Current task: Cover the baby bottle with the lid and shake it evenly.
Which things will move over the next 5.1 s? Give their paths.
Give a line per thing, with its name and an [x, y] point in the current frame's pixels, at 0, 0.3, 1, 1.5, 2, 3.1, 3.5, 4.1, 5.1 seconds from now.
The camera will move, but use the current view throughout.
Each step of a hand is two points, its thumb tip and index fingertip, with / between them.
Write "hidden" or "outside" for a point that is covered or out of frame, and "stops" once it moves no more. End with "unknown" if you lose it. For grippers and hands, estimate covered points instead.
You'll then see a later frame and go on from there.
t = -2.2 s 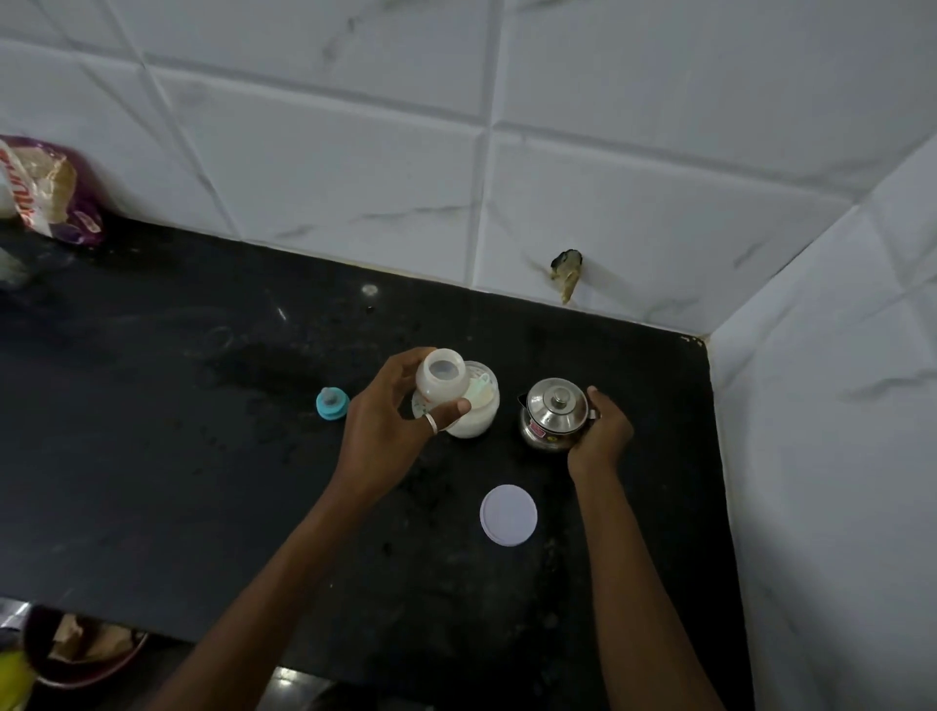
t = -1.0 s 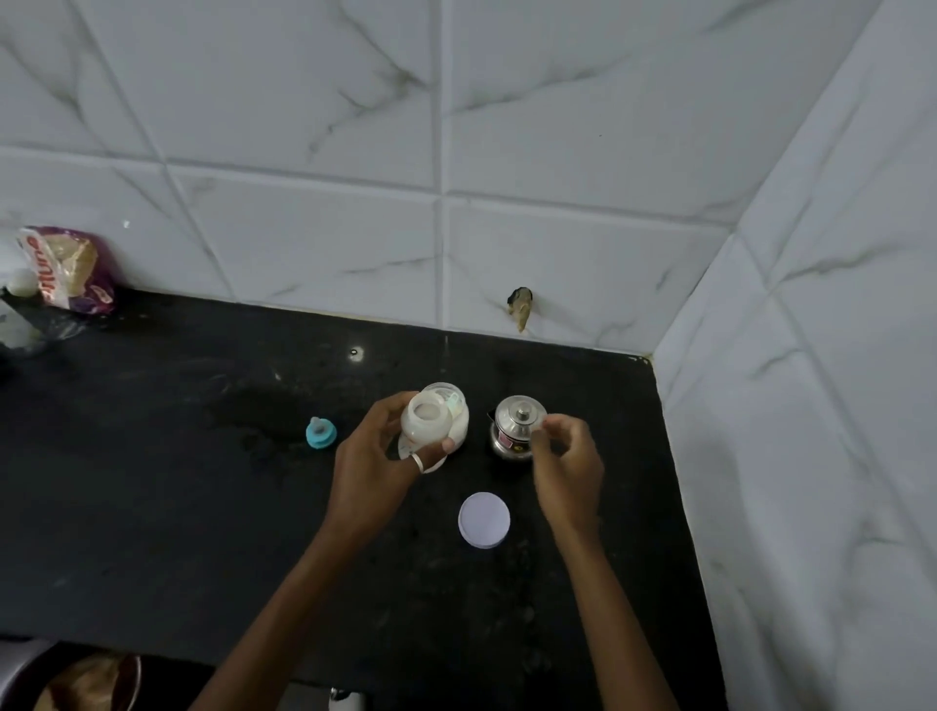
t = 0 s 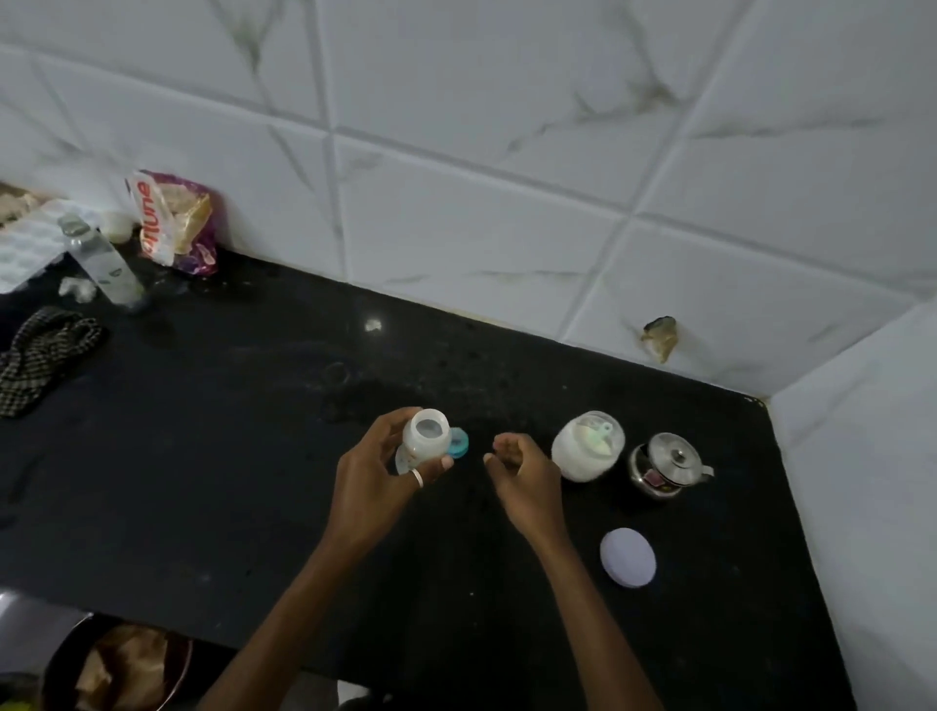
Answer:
clear plastic baby bottle: [422, 443] [382, 440] [433, 434] [634, 360] [678, 307] [619, 309] [611, 325] [613, 329] [609, 343]
blue bottle lid with nipple: [457, 443] [451, 444] [493, 409] [717, 275] [726, 240] [647, 236] [636, 250] [639, 252] [647, 272]
left hand: [448, 465]/[425, 414] [406, 457]/[384, 413] [458, 453]/[433, 406] [670, 377]/[629, 311] [736, 308]/[675, 226] [674, 300]/[628, 221] [672, 309]/[622, 229] [669, 316]/[626, 239] [639, 335]/[627, 267]
right hand: [489, 456]/[494, 435] [442, 454]/[462, 417] [486, 426]/[495, 387] [729, 311]/[700, 238] [754, 269]/[704, 211] [640, 258]/[656, 204] [649, 268]/[667, 195] [666, 269]/[652, 203] [617, 281]/[662, 224]

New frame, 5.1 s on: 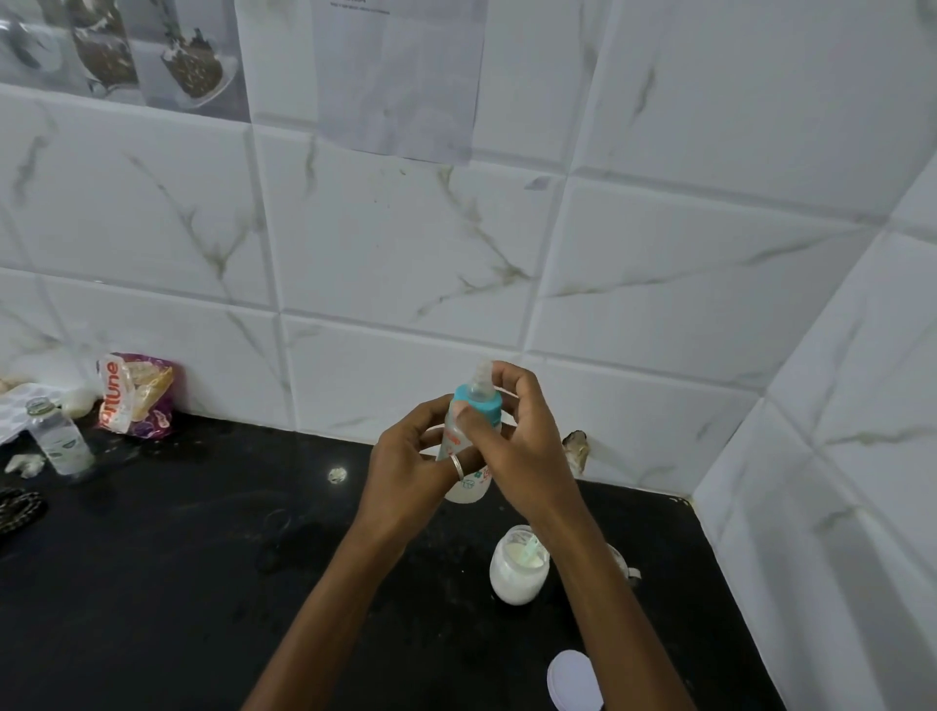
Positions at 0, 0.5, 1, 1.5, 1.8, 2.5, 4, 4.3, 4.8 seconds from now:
clear plastic baby bottle: [467, 453] [470, 457] [468, 454] [464, 452] [460, 455] [470, 470] [459, 472] [444, 487] [454, 482]
blue bottle lid with nipple: [477, 399] [481, 403] [477, 400] [477, 409] [473, 413] [478, 407] [490, 425] [466, 432] [480, 431]
left hand: [486, 445]/[473, 396] [485, 447]/[472, 396] [485, 445]/[471, 395] [478, 435]/[463, 421] [472, 436]/[458, 422] [491, 445]/[485, 416] [362, 448]/[391, 456] [365, 450]/[396, 457] [357, 440]/[386, 448]
right hand: [454, 407]/[481, 367] [454, 412]/[481, 375] [467, 410]/[473, 373] [449, 408]/[483, 379] [444, 408]/[487, 380] [460, 486]/[480, 407] [447, 465]/[465, 430] [440, 469]/[453, 435] [454, 464]/[463, 433]

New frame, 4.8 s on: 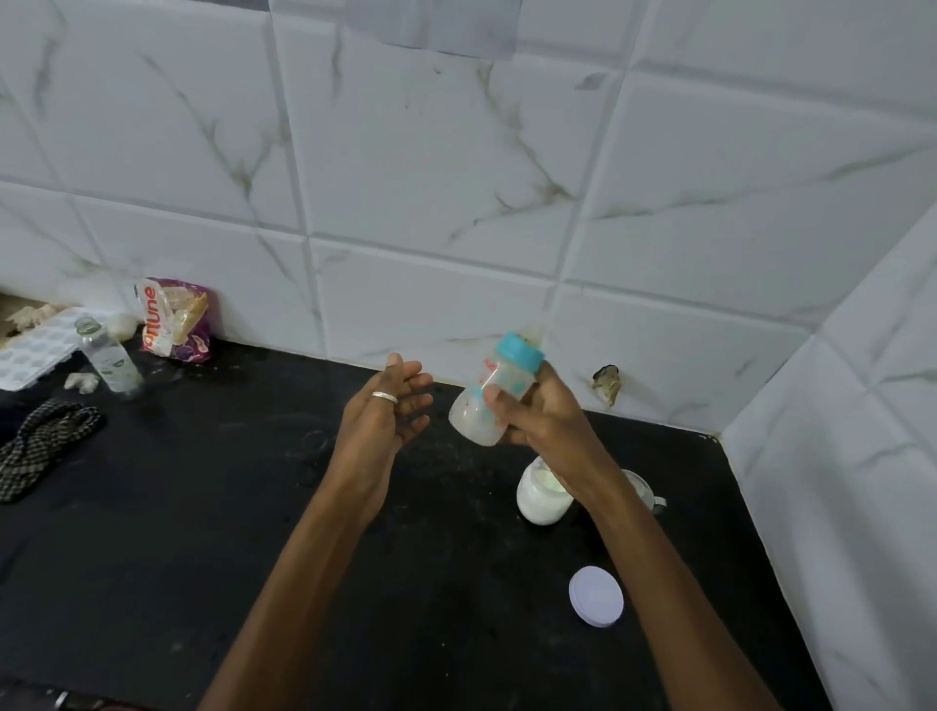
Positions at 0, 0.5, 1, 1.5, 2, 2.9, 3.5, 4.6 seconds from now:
clear plastic baby bottle: [492, 402] [509, 398] [507, 406] [514, 398] [513, 400] [556, 377] [523, 403] [547, 380]
blue bottle lid with nipple: [520, 352] [541, 350] [538, 356] [548, 346] [547, 348] [601, 337] [552, 350] [588, 332]
right hand: [493, 383]/[501, 355] [512, 378]/[520, 351] [510, 388]/[519, 356] [517, 379]/[528, 348] [517, 377]/[524, 348] [537, 360]/[555, 339] [512, 383]/[531, 352] [534, 359]/[554, 335]

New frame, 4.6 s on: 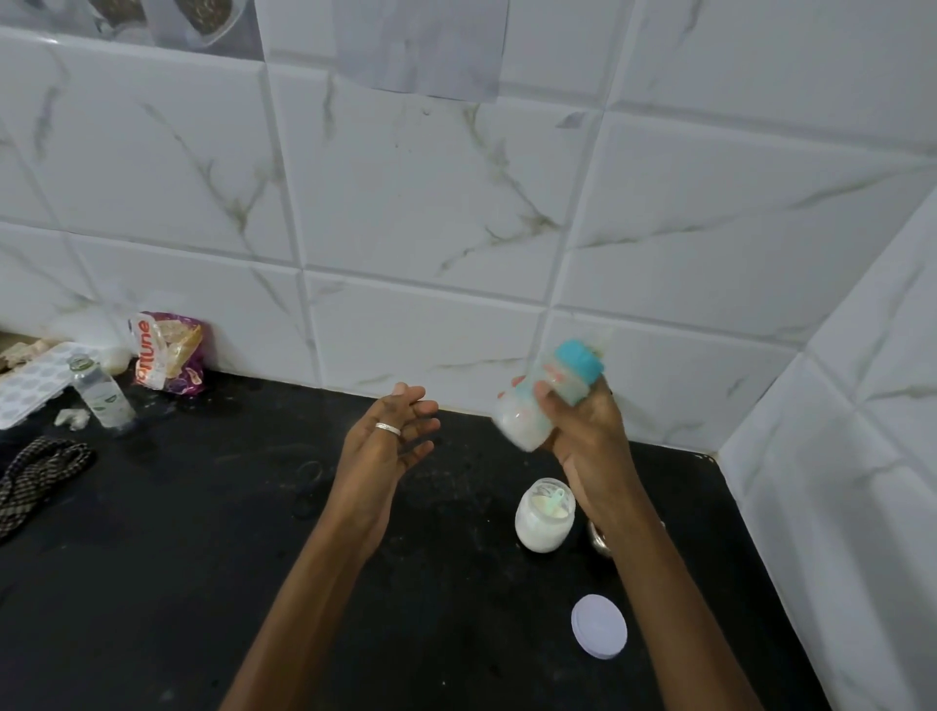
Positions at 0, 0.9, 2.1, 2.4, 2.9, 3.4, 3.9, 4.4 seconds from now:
clear plastic baby bottle: [540, 409] [540, 407] [549, 384] [558, 371] [555, 381] [553, 382] [534, 399] [523, 406]
blue bottle lid with nipple: [578, 361] [578, 359] [590, 340] [606, 333] [599, 344] [593, 340] [567, 350] [551, 355]
right hand: [526, 390]/[545, 363] [528, 381]/[549, 356] [534, 359]/[551, 341] [544, 355]/[558, 335] [550, 362]/[560, 344] [544, 358]/[558, 344] [533, 368]/[540, 352] [522, 373]/[530, 355]

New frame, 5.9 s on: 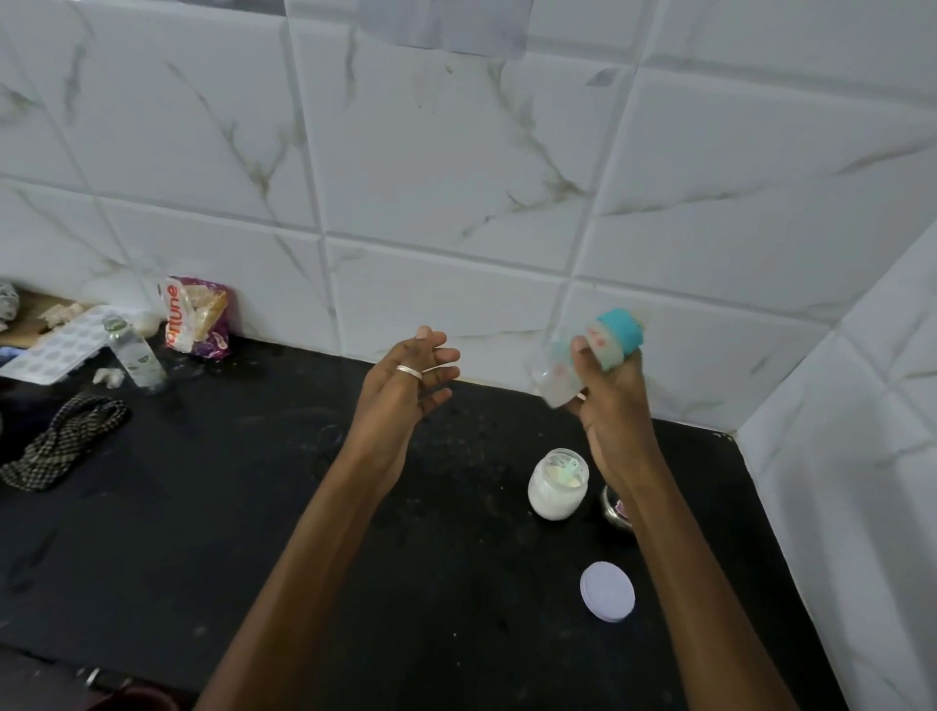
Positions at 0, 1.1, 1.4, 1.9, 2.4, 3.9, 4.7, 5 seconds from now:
clear plastic baby bottle: [575, 368] [567, 362] [562, 367] [572, 356] [579, 345] [551, 368] [547, 380] [562, 375]
blue bottle lid with nipple: [619, 330] [606, 317] [599, 317] [612, 313] [629, 309] [586, 317] [579, 327] [601, 327]
right hand: [564, 338]/[580, 328] [561, 333]/[572, 319] [562, 331]/[573, 317] [568, 321]/[580, 310] [580, 315]/[588, 307] [555, 336]/[564, 317] [552, 347]/[561, 328] [565, 341]/[579, 326]

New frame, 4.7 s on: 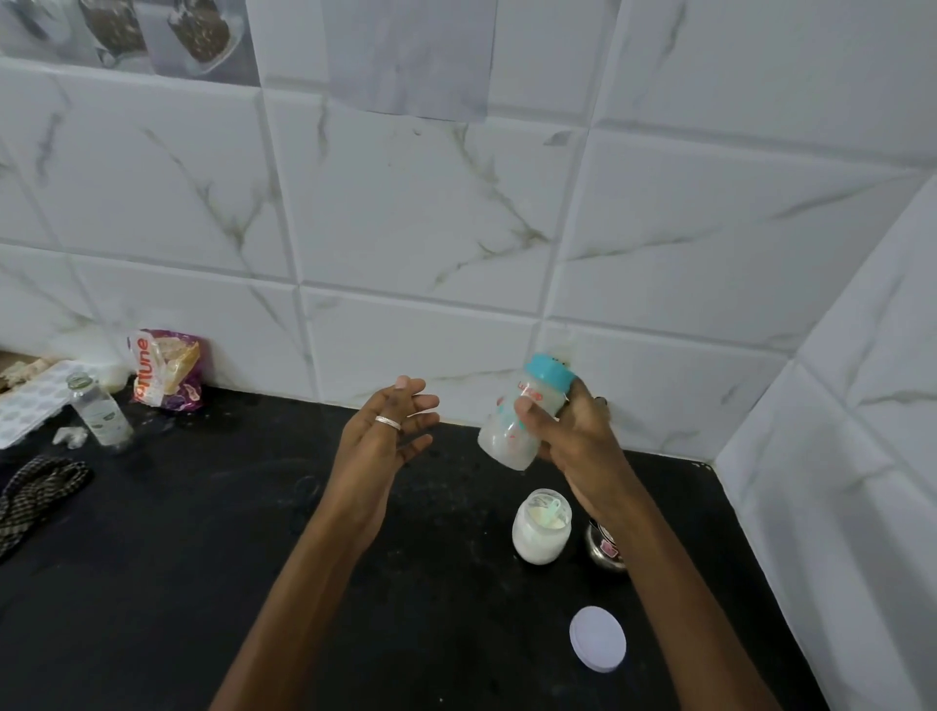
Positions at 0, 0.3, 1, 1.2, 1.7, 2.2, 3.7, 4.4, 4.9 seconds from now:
clear plastic baby bottle: [521, 425] [535, 420] [555, 398] [573, 387] [558, 400] [528, 424] [522, 454] [547, 425] [555, 384]
blue bottle lid with nipple: [549, 372] [570, 371] [596, 357] [620, 355] [597, 356] [560, 372] [557, 413] [587, 387] [591, 339]
left hand: [399, 382]/[425, 386] [403, 380]/[428, 385] [404, 385]/[427, 387] [401, 382]/[425, 383] [407, 371]/[430, 377] [405, 364]/[430, 369] [416, 389]/[437, 396] [424, 371]/[446, 378] [449, 312]/[467, 322]
right hand: [523, 394]/[532, 373] [536, 387]/[549, 370] [550, 367]/[565, 353] [573, 361]/[577, 354] [559, 364]/[569, 356] [531, 384]/[541, 371] [526, 426]/[530, 415] [552, 401]/[556, 390] [561, 355]/[573, 338]

